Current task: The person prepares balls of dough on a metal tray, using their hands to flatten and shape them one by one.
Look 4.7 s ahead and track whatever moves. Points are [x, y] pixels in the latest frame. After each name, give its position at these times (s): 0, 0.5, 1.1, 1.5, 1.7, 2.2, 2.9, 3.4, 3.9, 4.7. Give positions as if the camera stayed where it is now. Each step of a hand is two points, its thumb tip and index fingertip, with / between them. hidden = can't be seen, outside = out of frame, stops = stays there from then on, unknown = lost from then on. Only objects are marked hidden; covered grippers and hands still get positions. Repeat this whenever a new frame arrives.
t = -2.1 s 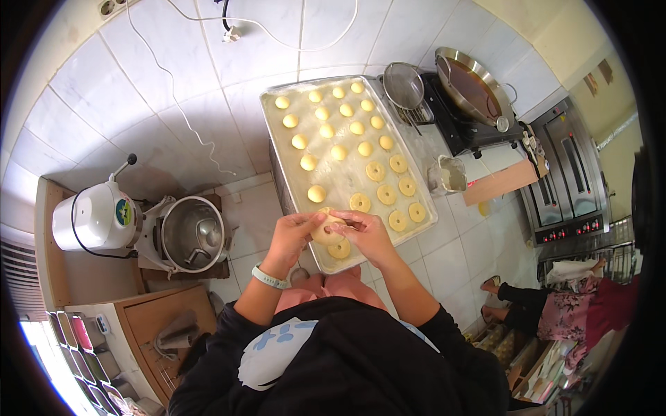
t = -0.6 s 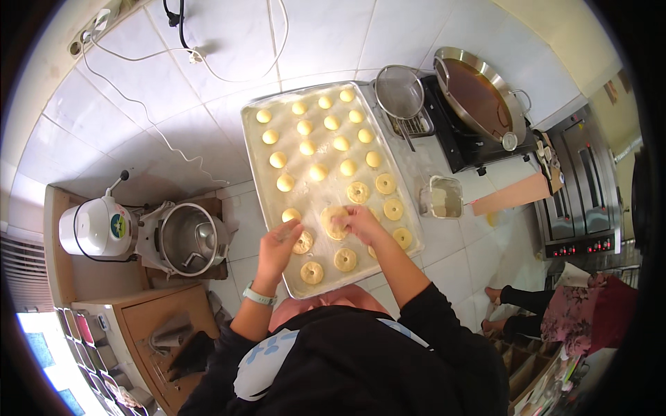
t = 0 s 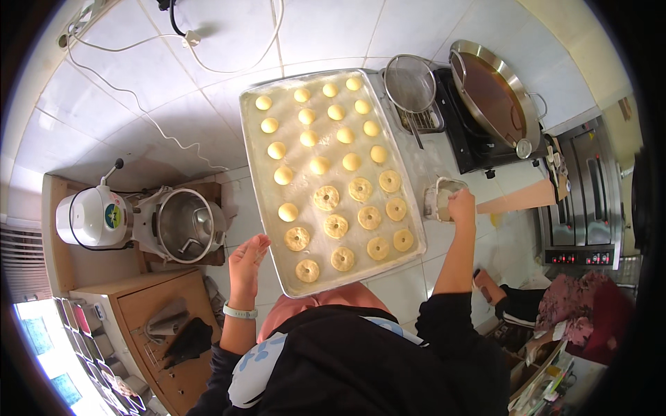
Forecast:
pale yellow dough piece: [288, 212] [288, 212] [288, 212] [288, 212] [285, 212] [290, 210] [273, 237] [291, 256] [304, 254] [402, 231]
left hand: [255, 239]/[263, 238] [278, 219]/[302, 223] [197, 263]/[228, 247] [201, 267]/[224, 253] [204, 266]/[225, 254] [223, 256]/[242, 247] [270, 236]/[279, 233] [288, 248]/[292, 234] [292, 242]/[298, 230] [380, 215]/[385, 211]
right hand: [448, 195]/[447, 196] [389, 214]/[390, 203] [282, 238]/[280, 207] [299, 215]/[293, 200] [304, 214]/[297, 210] [298, 218]/[295, 206] [276, 254]/[280, 238] [298, 253]/[296, 239] [304, 250]/[304, 236] [401, 226]/[398, 208]

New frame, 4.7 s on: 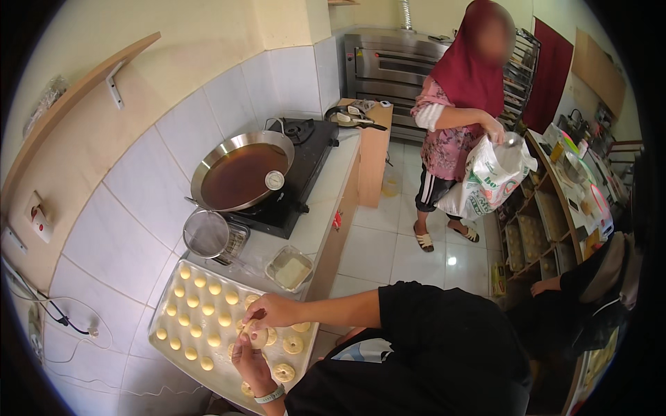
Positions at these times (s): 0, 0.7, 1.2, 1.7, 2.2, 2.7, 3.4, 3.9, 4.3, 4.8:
pale yellow dough piece: [255, 334] [247, 376] [254, 401] [257, 399] [271, 370] [294, 310] [300, 306] [318, 352] [337, 377] [390, 376]
left hand: [242, 338]/[246, 331] [231, 375]/[238, 368] [241, 400]/[248, 397] [243, 392]/[251, 388] [260, 365]/[266, 360] [284, 312]/[285, 304] [300, 308]/[294, 300] [318, 355]/[314, 345] [337, 381]/[333, 370] [390, 380]/[383, 369]
right hand: [256, 331]/[244, 324] [242, 375]/[233, 368] [255, 402]/[247, 391] [259, 398]/[252, 386] [272, 372]/[262, 359] [295, 310]/[283, 296] [303, 307]/[292, 296] [320, 355]/[316, 340] [338, 383]/[336, 368] [513, 246]/[523, 232]

